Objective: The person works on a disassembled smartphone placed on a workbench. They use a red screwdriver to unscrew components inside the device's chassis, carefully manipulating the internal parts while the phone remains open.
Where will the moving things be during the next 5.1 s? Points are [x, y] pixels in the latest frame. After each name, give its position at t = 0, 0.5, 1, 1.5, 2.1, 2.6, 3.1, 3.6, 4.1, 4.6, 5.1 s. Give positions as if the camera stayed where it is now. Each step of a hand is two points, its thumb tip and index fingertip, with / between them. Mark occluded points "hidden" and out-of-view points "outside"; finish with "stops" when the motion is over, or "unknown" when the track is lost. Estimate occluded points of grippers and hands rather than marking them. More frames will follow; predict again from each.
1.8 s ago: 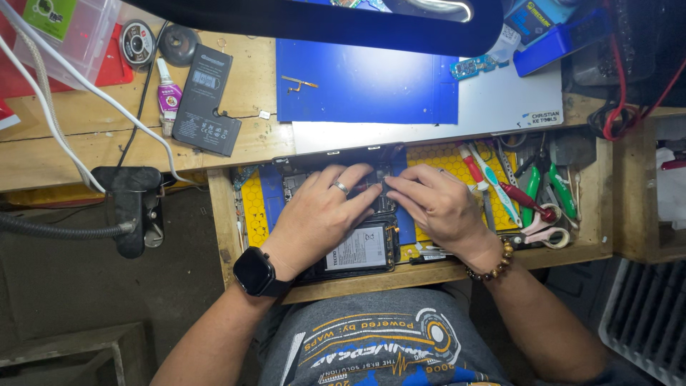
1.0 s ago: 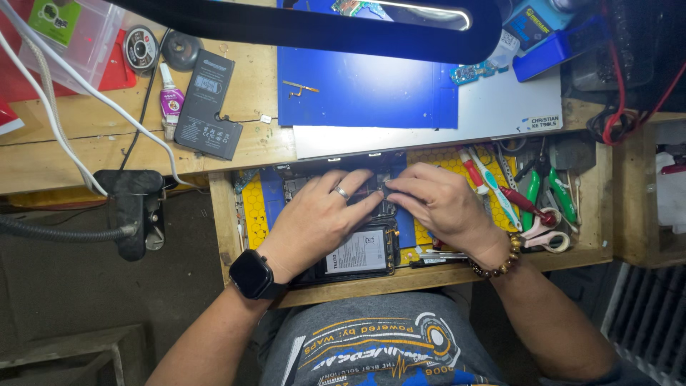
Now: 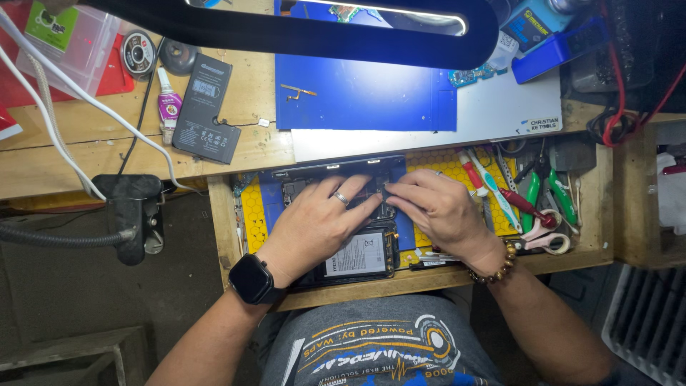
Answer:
right hand: [391, 201]/[391, 188] [391, 200]/[391, 187] [394, 200]/[392, 186] [401, 217]/[389, 197] [399, 220]/[389, 198] [404, 210]/[393, 193] [392, 205]/[390, 188] stops

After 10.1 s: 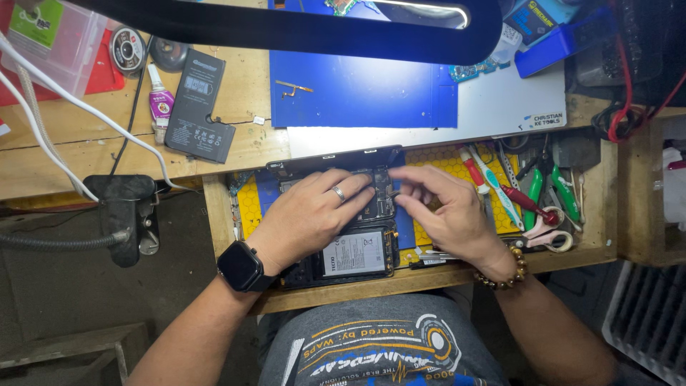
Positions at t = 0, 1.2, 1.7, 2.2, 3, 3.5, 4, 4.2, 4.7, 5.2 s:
right hand: [399, 203]/[396, 184] [387, 200]/[387, 183] [385, 201]/[387, 184] [386, 201]/[386, 184] [385, 201]/[385, 185] [399, 201]/[392, 188] [397, 214]/[389, 194] [397, 214]/[389, 194] [396, 212]/[387, 192] [466, 191]/[466, 185]

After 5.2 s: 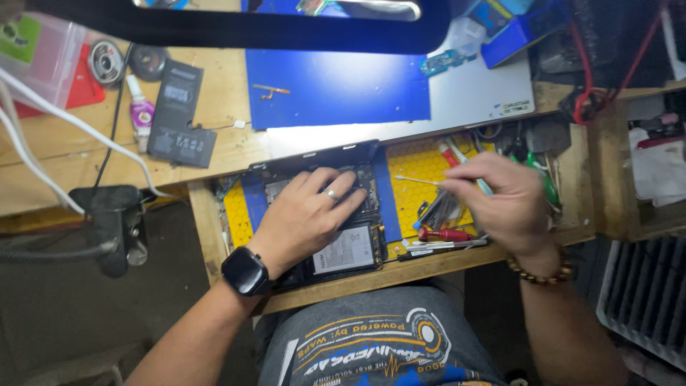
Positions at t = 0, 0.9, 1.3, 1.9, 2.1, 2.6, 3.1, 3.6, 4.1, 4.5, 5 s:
red precision screwdriver: [502, 189] [502, 189] [502, 194] [507, 197] [490, 192] [478, 115] [475, 43] [466, 49] [479, 50] [439, 169] [420, 179]
right hand: [448, 182]/[448, 176] [439, 245]/[439, 236] [530, 189]/[538, 180] [493, 197]/[496, 185] [485, 191]/[492, 183] [469, 118]/[508, 86] [427, 36]/[458, 20] [421, 49]/[445, 24] [444, 40]/[478, 32] [432, 170]/[453, 149] [413, 183]/[433, 166]

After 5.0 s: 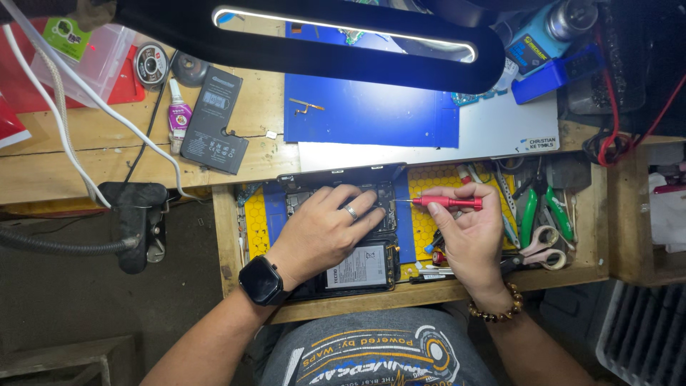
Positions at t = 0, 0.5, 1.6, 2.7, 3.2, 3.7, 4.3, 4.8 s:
red precision screwdriver: [442, 202] [440, 202] [440, 203] [436, 204] [432, 207] stops
right hand: [434, 205]/[456, 190] [433, 207]/[453, 191] [432, 208]/[452, 192] [431, 210]/[450, 194] [426, 213]/[442, 197] stops

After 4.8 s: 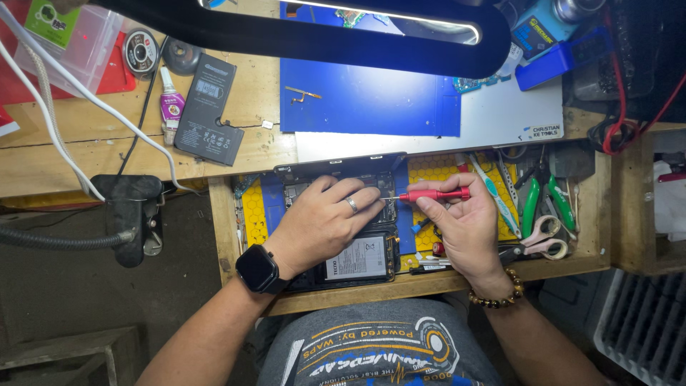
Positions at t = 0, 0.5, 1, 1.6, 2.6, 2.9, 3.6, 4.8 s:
red precision screwdriver: [430, 195] [441, 193] [441, 194] [441, 194] [440, 195] [434, 198] [409, 196] [438, 184]
right hand: [424, 200]/[441, 185] [434, 198]/[454, 183] [435, 199]/[455, 186] [435, 200]/[453, 186] [432, 201]/[453, 188] [423, 205]/[443, 194] [395, 201]/[409, 187] [429, 188]/[444, 171]

